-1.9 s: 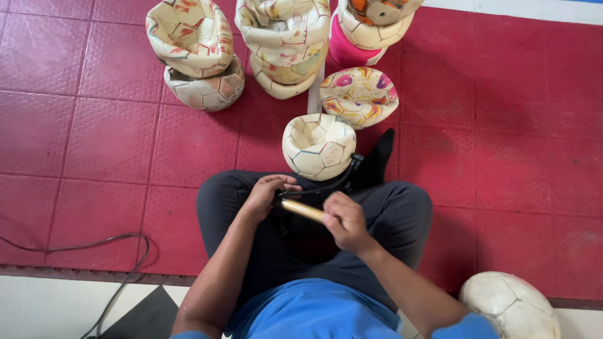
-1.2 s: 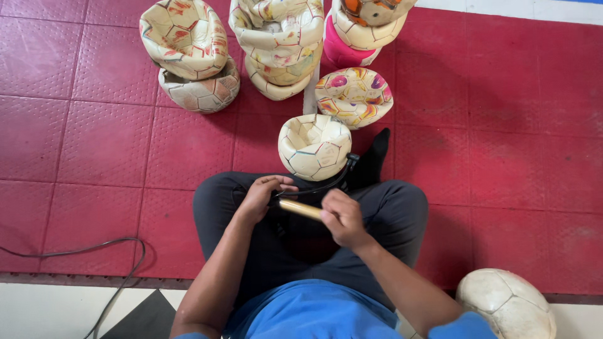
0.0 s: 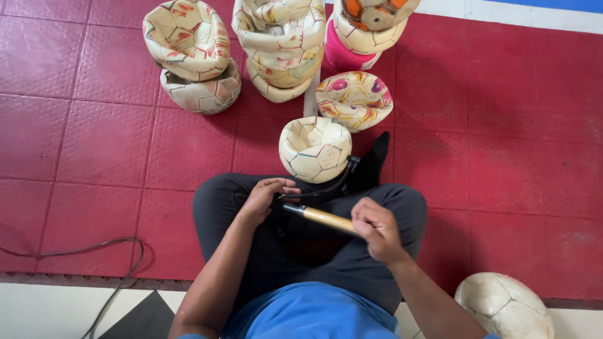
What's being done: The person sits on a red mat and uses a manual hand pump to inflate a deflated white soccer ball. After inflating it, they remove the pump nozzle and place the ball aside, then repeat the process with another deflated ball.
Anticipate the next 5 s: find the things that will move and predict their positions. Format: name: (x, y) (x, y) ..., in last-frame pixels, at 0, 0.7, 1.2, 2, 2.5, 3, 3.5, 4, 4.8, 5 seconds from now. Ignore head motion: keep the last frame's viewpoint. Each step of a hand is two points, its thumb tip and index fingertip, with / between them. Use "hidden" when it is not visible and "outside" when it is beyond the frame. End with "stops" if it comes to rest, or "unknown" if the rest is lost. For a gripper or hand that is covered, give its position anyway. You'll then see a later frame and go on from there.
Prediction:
gold and black hand pump: (322, 218) (326, 215) (310, 208) (318, 211) (302, 205) (309, 211) (325, 212) (304, 207) (315, 210) (317, 209)
right hand: (351, 220)/(362, 233) (356, 215)/(367, 227) (328, 204)/(340, 216) (342, 211)/(351, 222) (317, 199)/(328, 210) (331, 207)/(337, 218) (352, 207)/(360, 221) (320, 200)/(331, 213) (336, 206)/(346, 218) (336, 204)/(347, 218)

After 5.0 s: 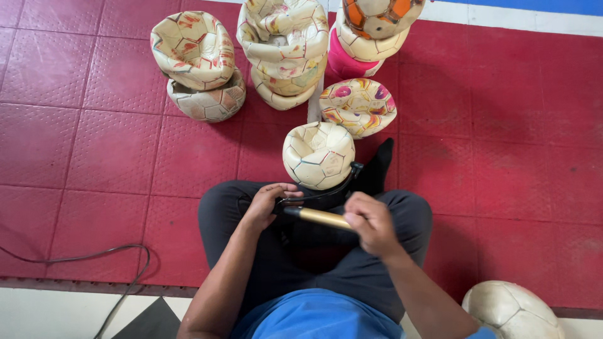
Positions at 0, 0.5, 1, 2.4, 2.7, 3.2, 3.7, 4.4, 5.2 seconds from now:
gold and black hand pump: (320, 217) (319, 216) (305, 211) (304, 212) (326, 217) (313, 213) (302, 211) (304, 210) (307, 213)
right hand: (340, 213)/(351, 226) (340, 210)/(348, 222) (318, 202)/(330, 215) (317, 206)/(328, 217) (353, 209)/(363, 224) (331, 204)/(339, 216) (313, 203)/(324, 215) (320, 198)/(324, 209) (323, 202)/(329, 214)

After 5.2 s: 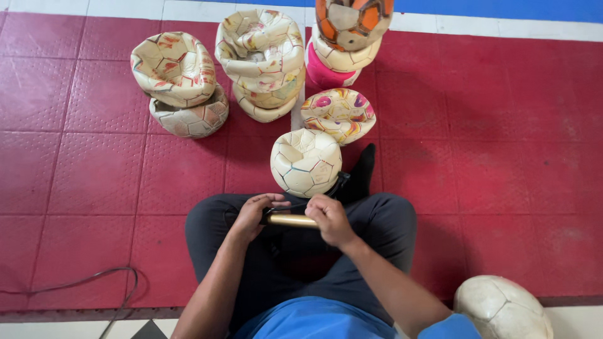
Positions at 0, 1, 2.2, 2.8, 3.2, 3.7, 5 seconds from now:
gold and black hand pump: (294, 220) (312, 223) (298, 221) (292, 217) (305, 222) (301, 223) (298, 221)
right hand: (307, 209)/(315, 220) (339, 209)/(341, 223) (311, 211)/(322, 221) (301, 206)/(312, 217) (331, 205)/(327, 217) (316, 214)/(321, 223) (312, 206)/(320, 218)

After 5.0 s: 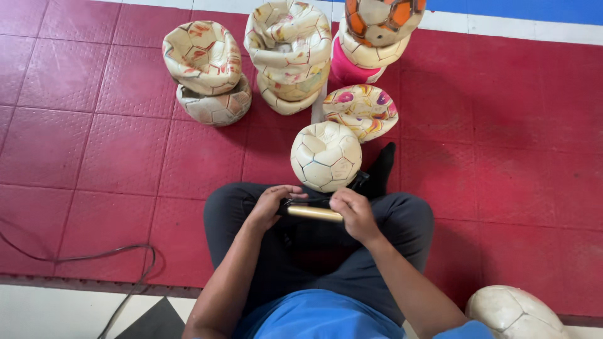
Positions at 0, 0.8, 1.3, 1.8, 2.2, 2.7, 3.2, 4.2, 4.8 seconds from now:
gold and black hand pump: (315, 213) (324, 217) (307, 212) (304, 214) (327, 221) (313, 213) (306, 212) (316, 220) (312, 217)
right hand: (331, 198)/(337, 212) (344, 208)/(349, 222) (320, 205)/(329, 217) (315, 208)/(326, 221) (348, 215)/(358, 231) (329, 201)/(334, 213) (316, 203)/(324, 214) (330, 216)/(344, 229) (329, 207)/(340, 221)

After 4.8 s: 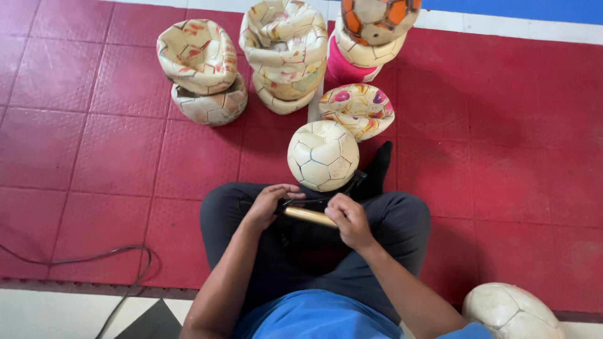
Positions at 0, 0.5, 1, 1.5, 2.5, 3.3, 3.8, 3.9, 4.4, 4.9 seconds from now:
gold and black hand pump: (310, 216) (303, 211) (315, 218) (325, 214) (304, 211) (303, 209) (315, 213) (306, 211) (326, 214) (317, 215)
right hand: (327, 206)/(338, 220) (318, 204)/(330, 217) (332, 213)/(345, 227) (346, 206)/(355, 219) (317, 204)/(332, 215) (316, 201)/(328, 213) (335, 201)/(336, 210) (320, 200)/(326, 210) (348, 203)/(355, 216) (333, 204)/(341, 214)

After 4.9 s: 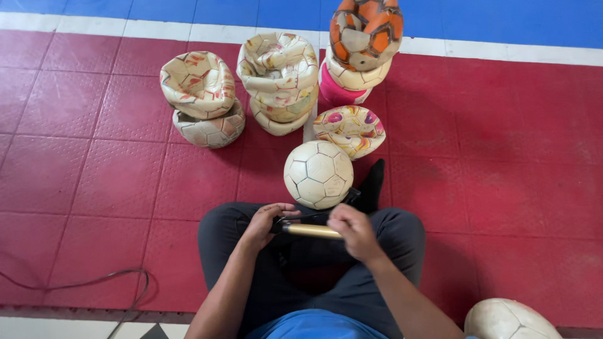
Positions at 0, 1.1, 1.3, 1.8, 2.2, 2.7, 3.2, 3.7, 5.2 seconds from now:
gold and black hand pump: (313, 231) (302, 229) (304, 228) (296, 229) (303, 233) (300, 214) (300, 214) (289, 214) (286, 193)
white soccer ball with dark seams: (318, 175) (318, 175) (318, 175) (318, 175) (318, 175) (316, 172) (304, 168) (314, 169) (330, 176)
left hand: (284, 213)/(294, 205) (284, 213)/(293, 206) (283, 212)/(293, 205) (283, 211)/(292, 203) (285, 206)/(288, 196) (312, 190)/(293, 167) (309, 177)/(294, 163) (278, 195)/(281, 185) (276, 182)/(283, 168)
right hand: (328, 220)/(337, 230) (319, 220)/(329, 231) (318, 218)/(331, 228) (309, 220)/(321, 231) (338, 190)/(347, 176) (318, 186)/(332, 144) (299, 174)/(314, 136) (372, 186)/(373, 170) (347, 140)/(349, 132)

